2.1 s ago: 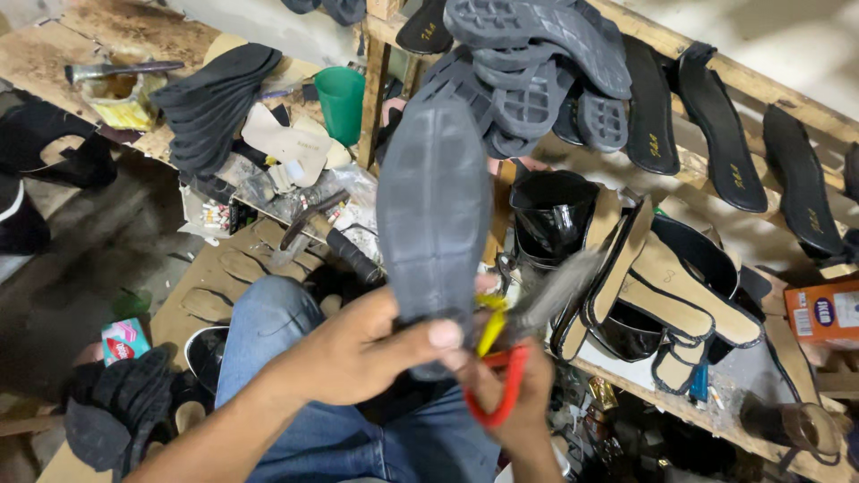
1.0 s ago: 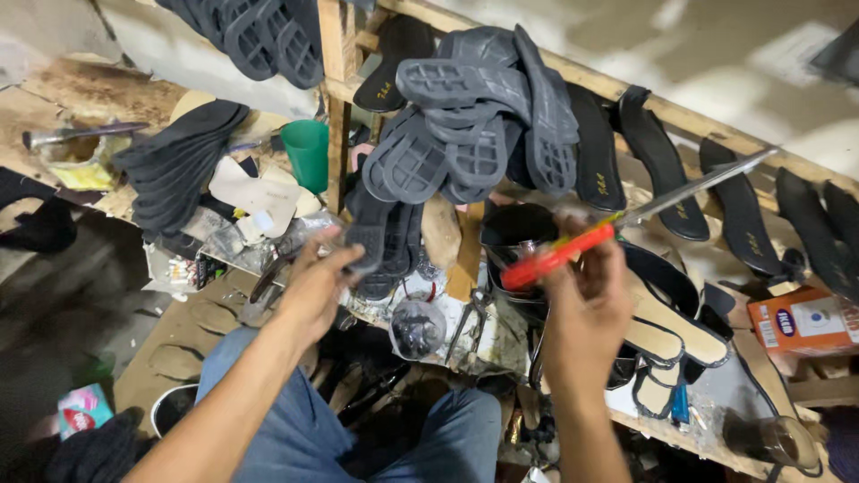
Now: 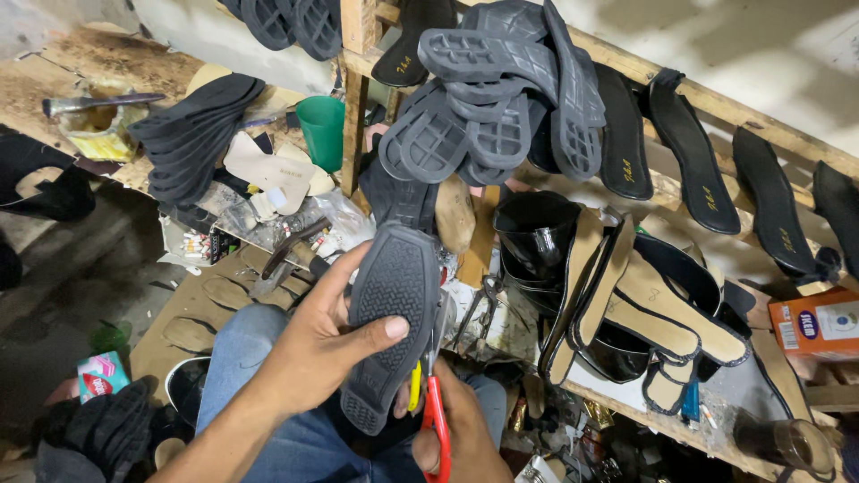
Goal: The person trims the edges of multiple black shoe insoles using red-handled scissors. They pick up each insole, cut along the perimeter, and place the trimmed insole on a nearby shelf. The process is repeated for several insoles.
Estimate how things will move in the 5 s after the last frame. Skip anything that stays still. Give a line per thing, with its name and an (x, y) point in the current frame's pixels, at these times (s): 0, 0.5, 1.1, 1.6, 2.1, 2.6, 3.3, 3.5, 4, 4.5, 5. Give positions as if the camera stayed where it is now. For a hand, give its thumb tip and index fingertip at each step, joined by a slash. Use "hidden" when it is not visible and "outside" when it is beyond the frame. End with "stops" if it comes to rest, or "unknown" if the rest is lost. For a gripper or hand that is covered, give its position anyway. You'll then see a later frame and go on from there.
red and yellow handled scissors: (431, 369) (434, 370) (428, 377) (425, 378) (422, 378) (411, 345) (412, 382) stops
dark grey rubber sole: (389, 326) (388, 334) (354, 347) (329, 338) (327, 342) (370, 262) (319, 247) (329, 249) (324, 229) (341, 256) (338, 263)
left hand: (399, 323)/(390, 243) (398, 321)/(402, 256) (381, 341)/(404, 291) (362, 336)/(389, 295) (360, 340)/(388, 301) (310, 297)/(307, 248) (361, 310)/(333, 235) (363, 310)/(336, 230) (353, 318)/(343, 225) (356, 338)/(363, 257) (356, 316)/(354, 240)
right hand: (421, 445)/(400, 357) (421, 442)/(408, 360) (440, 454)/(394, 376) (413, 433)/(408, 404) (421, 426)/(412, 396) (406, 391)/(393, 375) (425, 465)/(377, 375) (437, 453)/(380, 385) (396, 448)/(392, 402) (400, 433)/(396, 393) (415, 413)/(401, 392)

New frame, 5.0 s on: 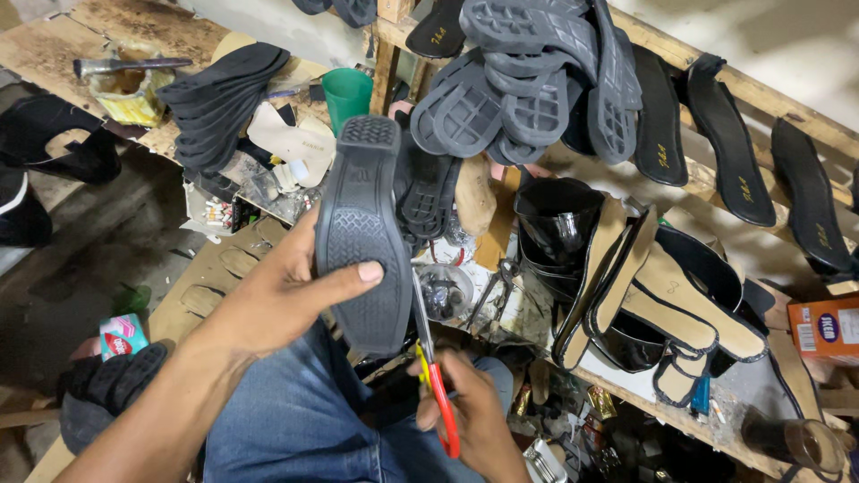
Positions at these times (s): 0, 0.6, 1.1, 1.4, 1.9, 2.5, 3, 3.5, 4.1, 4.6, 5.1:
red and yellow handled scissors: (428, 354) (424, 354) (428, 353) (429, 354) (429, 345) (433, 343) (436, 345) (433, 351) (429, 356) (429, 354) (433, 334)
dark grey rubber sole: (362, 235) (370, 235) (388, 278) (385, 286) (388, 316) (396, 337) (385, 351) (374, 324) (360, 290) (356, 287) (331, 265)
left hand: (379, 288)/(379, 213) (375, 275)/(380, 202) (392, 292)/(398, 238) (386, 279)/(392, 237) (390, 296)/(393, 260) (399, 317)/(407, 280) (398, 321)/(412, 288) (390, 310)/(409, 268) (382, 293)/(407, 255) (371, 292)/(403, 258) (332, 223)/(303, 191)
right hand: (428, 389)/(415, 367) (432, 383)/(412, 371) (421, 405)/(419, 382) (412, 398)/(407, 357) (401, 394)/(407, 349) (410, 381)/(418, 344) (422, 401)/(420, 330) (418, 404)/(407, 350) (412, 408)/(408, 368) (434, 378)/(414, 368) (427, 382)/(421, 359)

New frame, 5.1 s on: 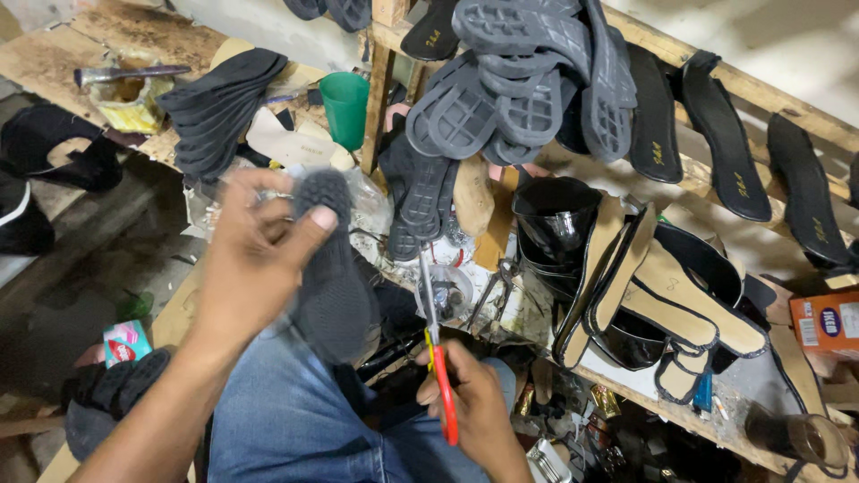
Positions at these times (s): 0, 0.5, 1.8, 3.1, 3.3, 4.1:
red and yellow handled scissors: (434, 335) (438, 305) (421, 360) (423, 361) (430, 354) (439, 339)
dark grey rubber sole: (330, 268) (386, 331) (349, 218) (360, 272) (378, 291) (386, 321)
left hand: (331, 226)/(302, 196) (379, 339)/(400, 292) (378, 297)/(384, 212) (382, 290)/(378, 244) (397, 311)/(393, 257) (403, 336)/(413, 300)
right hand: (428, 383)/(422, 360) (418, 353)/(412, 336) (411, 413)/(406, 376) (414, 409)/(409, 363) (405, 404)/(406, 356) (422, 380)/(412, 360)

